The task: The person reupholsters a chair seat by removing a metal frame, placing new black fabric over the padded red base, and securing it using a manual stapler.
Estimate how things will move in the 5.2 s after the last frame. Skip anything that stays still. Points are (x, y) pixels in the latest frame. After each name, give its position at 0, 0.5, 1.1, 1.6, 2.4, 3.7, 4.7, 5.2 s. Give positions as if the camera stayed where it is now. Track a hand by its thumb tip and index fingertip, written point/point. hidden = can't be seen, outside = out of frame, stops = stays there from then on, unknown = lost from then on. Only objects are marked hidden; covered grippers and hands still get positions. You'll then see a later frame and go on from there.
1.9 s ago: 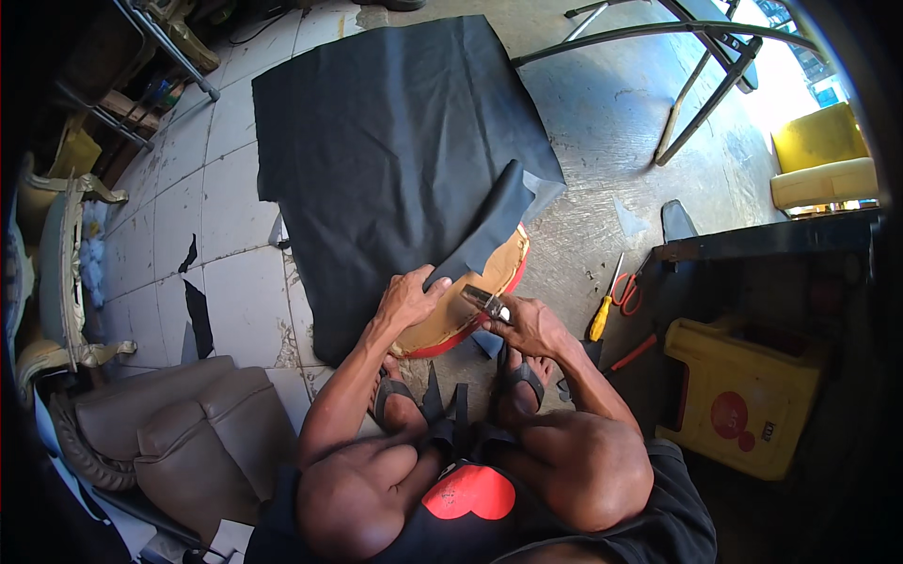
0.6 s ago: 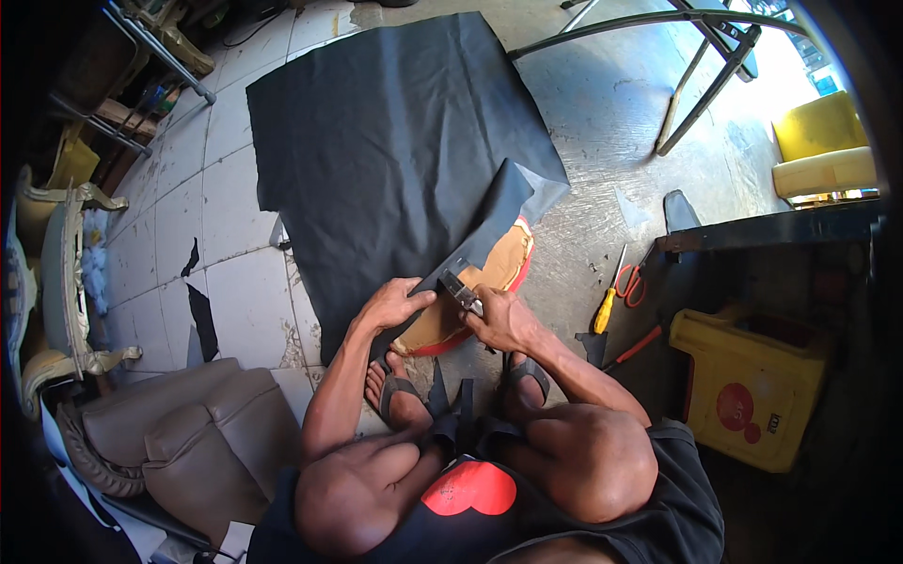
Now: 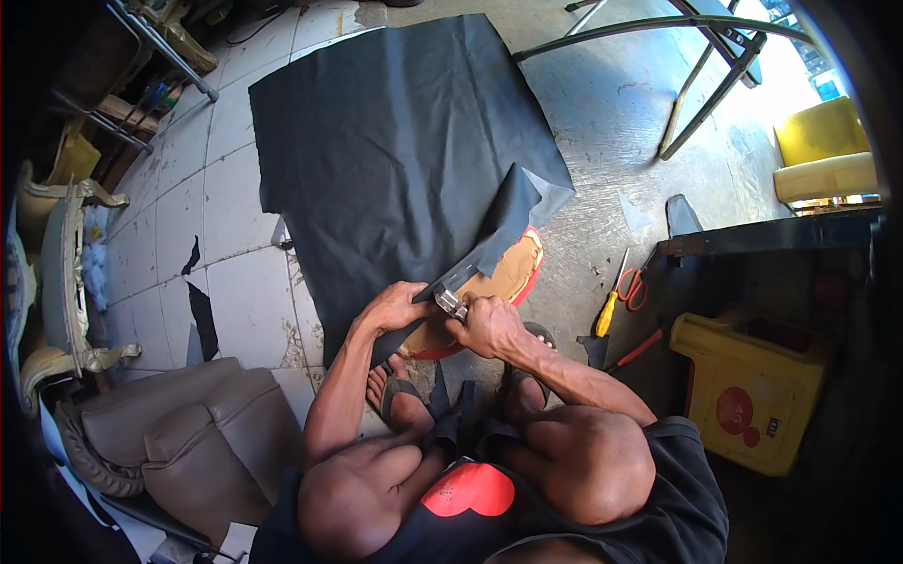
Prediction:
black vinyl fabric sheet: (398, 165) (402, 168) (402, 169) (405, 167) (422, 175) (423, 201) (447, 222) (477, 280)
oval padded wooden seat base: (483, 289) (485, 292) (485, 294) (485, 290) (470, 290) (468, 329) (487, 352) (473, 337)
metal staple gun: (453, 305) (449, 325) (469, 315) (470, 309) (561, 315) (593, 364) stops
left hand: (440, 308)/(437, 303) (432, 315)/(436, 305) (438, 318)/(446, 300) (433, 317)/(442, 297) (430, 312)/(440, 283) (461, 335)/(434, 324) (528, 404)/(466, 304) (489, 283)/(416, 269)
right hand: (452, 324)/(472, 311) (453, 337)/(468, 319) (469, 331)/(484, 313) (474, 326)/(484, 310) (557, 338)/(563, 324) (485, 332)/(494, 310) (535, 377)/(520, 345) (538, 345)/(595, 279)

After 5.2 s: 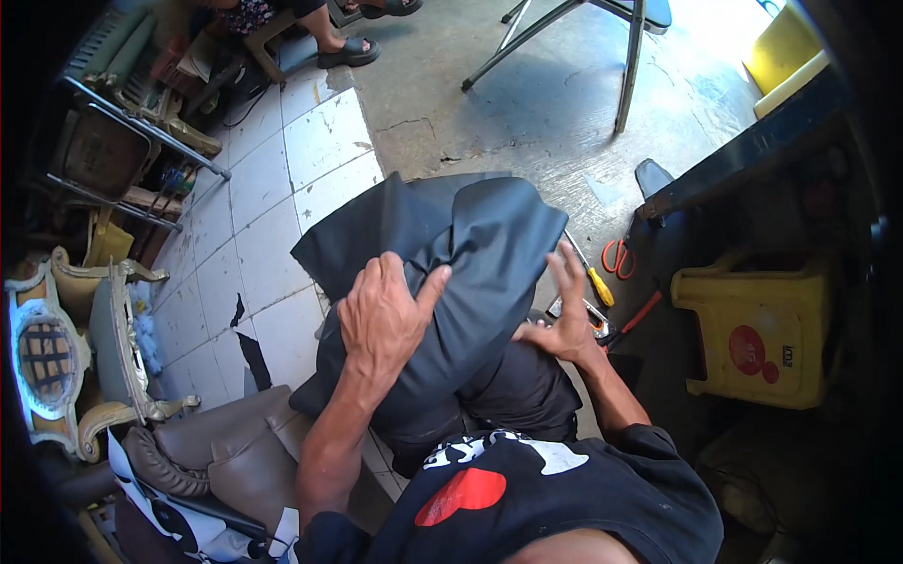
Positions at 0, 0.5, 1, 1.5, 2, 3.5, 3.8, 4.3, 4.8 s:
black vinyl fabric sheet: (437, 275) (456, 266) (436, 273) (441, 281) (439, 286) (439, 284) (410, 216) (475, 296) (470, 326)
oval padded wooden seat base: (444, 317) (450, 315) (438, 328) (437, 334) (440, 333) (435, 333) (381, 284) (445, 368) hidden
metal staple gun: (590, 320) (587, 313) (519, 336) (496, 362) (474, 379) (547, 359) (591, 358) (606, 375) (606, 375)
left hand: (445, 275)/(394, 277) (429, 239)/(394, 261) (434, 243)/(399, 264) (436, 241)/(400, 262) (441, 243)/(405, 264) (427, 252)/(390, 271) (320, 204)/(341, 226) (431, 310)/(400, 301) (564, 307)/(577, 274)
right hand: (517, 322)/(549, 255) (570, 329)/(582, 307) (538, 360)/(544, 345) (513, 382)/(527, 373) (500, 405)/(513, 393) (564, 353)/(565, 343) (585, 362)/(606, 350) (620, 274)/(637, 269) (597, 261)/(621, 251)

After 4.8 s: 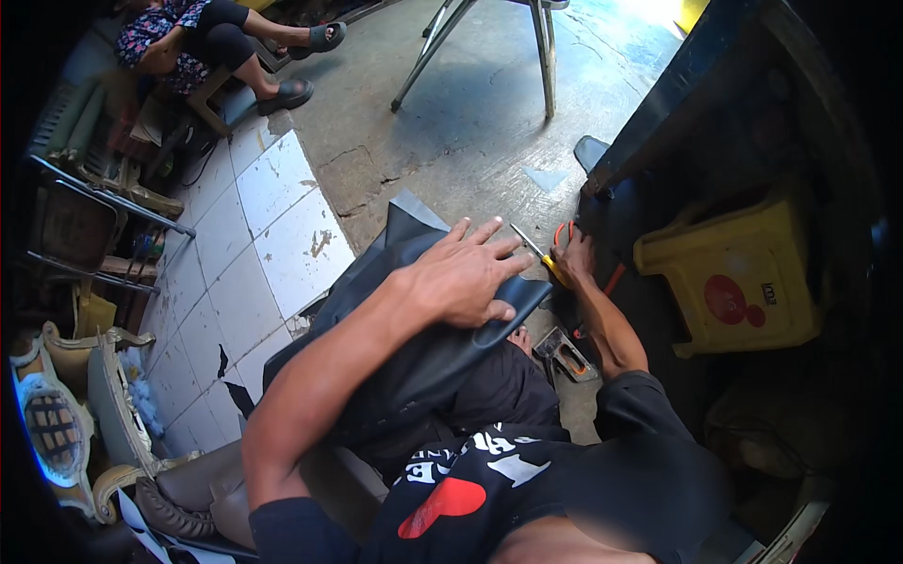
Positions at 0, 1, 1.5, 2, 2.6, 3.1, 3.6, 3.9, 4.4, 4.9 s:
black vinyl fabric sheet: (416, 331) (406, 274) (380, 319) (411, 370) (431, 357) (469, 342) (477, 301) (429, 252) (320, 246) (359, 252)
orange-handled scissors: (566, 233) (578, 285) (537, 317) (496, 368) (437, 413) (366, 430) (302, 461) (266, 451) (266, 429) (252, 415)
left hand: (507, 296)/(515, 261) (465, 339)/(491, 331) (482, 311)/(500, 299) (502, 289)/(507, 274) (510, 272)/(517, 257) (536, 249)/(546, 238) (550, 194)/(567, 167) (476, 88)/(461, 46) (216, 153)/(207, 122) (328, 314)/(347, 316)
right hand: (558, 248)/(581, 233) (589, 326)/(576, 277) (550, 342)/(541, 309) (528, 370)/(518, 334) (502, 403)/(492, 364) (469, 421)/(459, 381) (395, 443)/(382, 400) (346, 446)/(343, 411) (358, 415)/(367, 384) (365, 399)/(378, 370)

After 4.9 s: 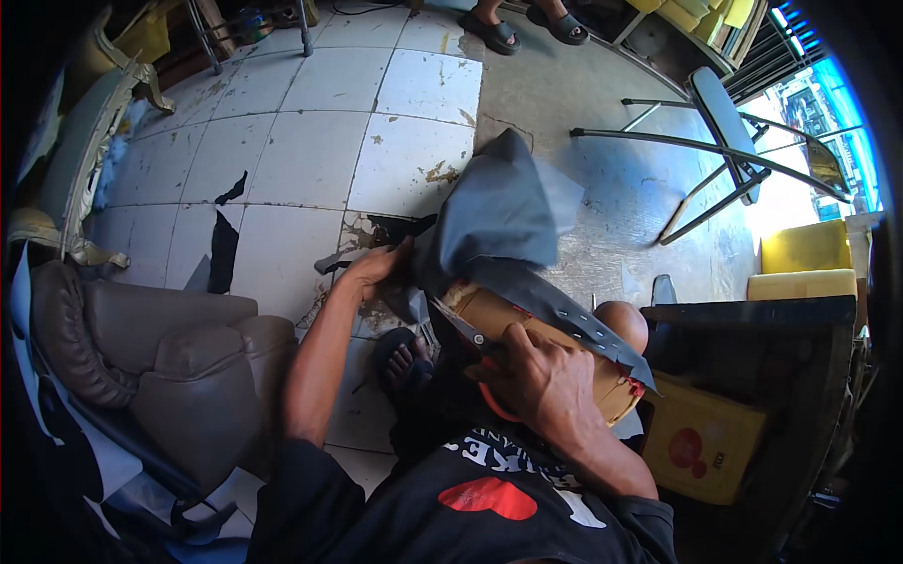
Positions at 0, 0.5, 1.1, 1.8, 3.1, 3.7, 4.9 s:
black vinyl fabric sheet: (494, 219) (478, 221) (422, 215) (374, 209) (359, 183) (245, 152) (308, 198)
oval padded wooden seat base: (543, 345) (543, 345) (543, 345) (543, 345) (543, 345) (543, 345) (562, 307)
orange-handled scissors: (483, 347) (577, 324) (619, 298) (499, 338) (391, 266) (680, 310) hidden
left hand: (412, 241)/(418, 256) (356, 232)/(355, 243) (301, 200)/(334, 170) (286, 177)/(286, 151) (247, 146)/(249, 122) (106, 88)/(105, 68) (576, 286)/(564, 230)
right hand: (477, 369)/(516, 352) (553, 333)/(590, 316) (589, 311)/(625, 279) (499, 367)/(535, 326) (395, 280)/(424, 252) (659, 293)/(676, 304) (623, 276)/(625, 242)

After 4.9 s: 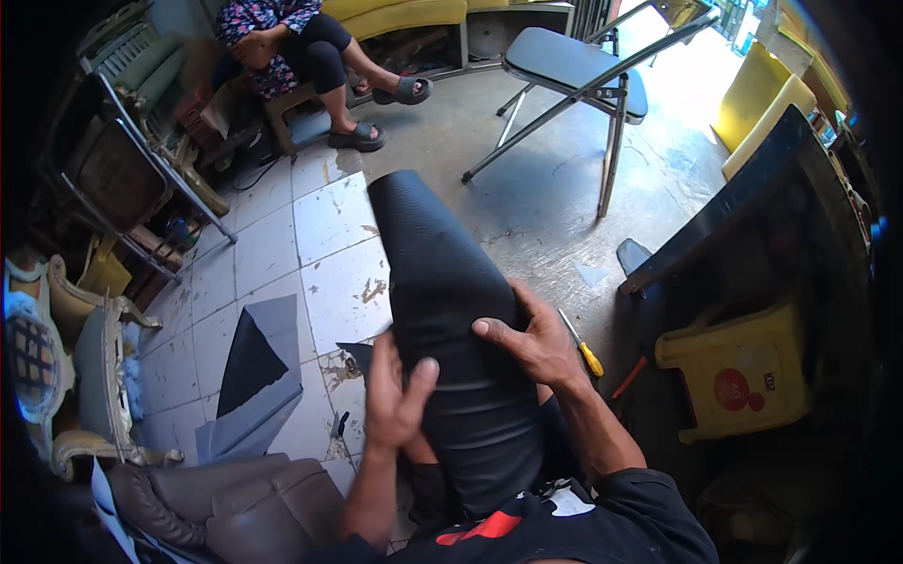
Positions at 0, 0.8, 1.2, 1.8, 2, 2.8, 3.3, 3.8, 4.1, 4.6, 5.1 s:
oval padded wooden seat base: (466, 367) (468, 408) (475, 399) (476, 395) (467, 387) (468, 400) (472, 407) (475, 407) (464, 424) (462, 360) (448, 355)
metal staple gun: hidden (592, 431) (592, 431) (592, 431) (592, 431) (592, 431) (592, 431) (592, 431) (592, 431) (592, 413) (572, 432)
left hand: (430, 359)/(412, 314) (457, 355)/(456, 292) (453, 342)/(447, 284) (387, 300)/(435, 273) (389, 253)/(435, 251) (405, 288)/(428, 296) (405, 309)/(445, 294) (415, 318)/(428, 325) (438, 343)/(424, 351) (575, 388)/(582, 381) (525, 412)/(533, 392)
right hand: (475, 321)/(480, 282) (342, 252)/(399, 262) (376, 170)/(400, 171) (359, 241)/(382, 238) (357, 221)/(378, 218) (326, 311)/(345, 302) (388, 215)/(405, 229) (503, 377)/(523, 339) (466, 401)/(495, 320) (579, 392)/(592, 378) (564, 452)/(583, 431)

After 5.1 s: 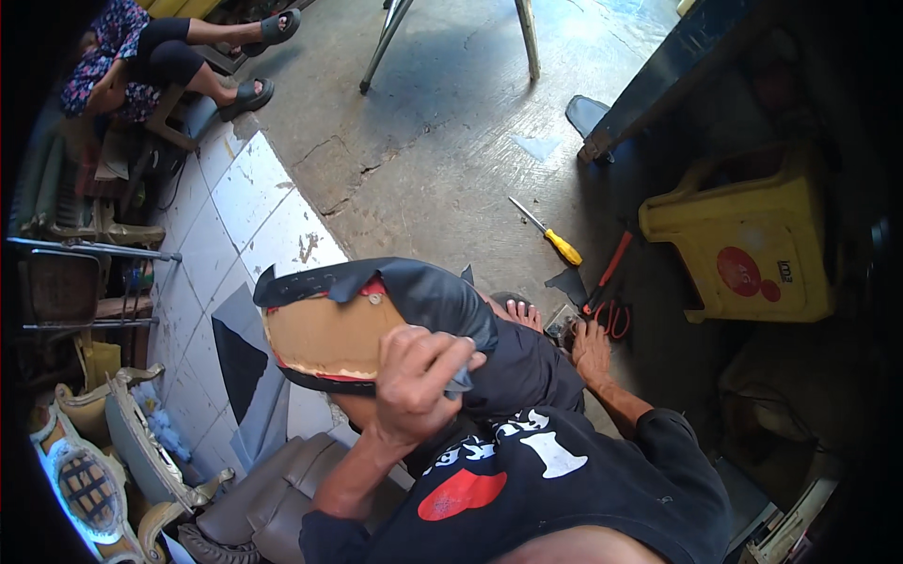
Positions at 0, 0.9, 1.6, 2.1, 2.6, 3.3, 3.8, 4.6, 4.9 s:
oval padded wooden seat base: (360, 327) (359, 326) (354, 325) (353, 325) (352, 327) (359, 338) (340, 335) (335, 332) (342, 328)
metal staple gun: (567, 329) (512, 337) (493, 321) (472, 312) (533, 342) (555, 339) (509, 312) (453, 326) (460, 321)
left hand: (470, 364)/(469, 346) (472, 352)/(464, 348) (476, 352)/(468, 345) (478, 349)/(467, 341) (465, 350)/(453, 346) (460, 387)/(451, 384) (444, 339)/(434, 344) (443, 343)/(437, 345) (451, 340)/(447, 341)
right hand: (565, 351)/(580, 324) (551, 338)/(547, 298) (538, 309)/(539, 270) (523, 299)/(525, 258) (570, 350)/(567, 317) (588, 339)/(580, 311) (567, 304)/(551, 269) (537, 283)/(511, 260) (535, 293)/(524, 253)

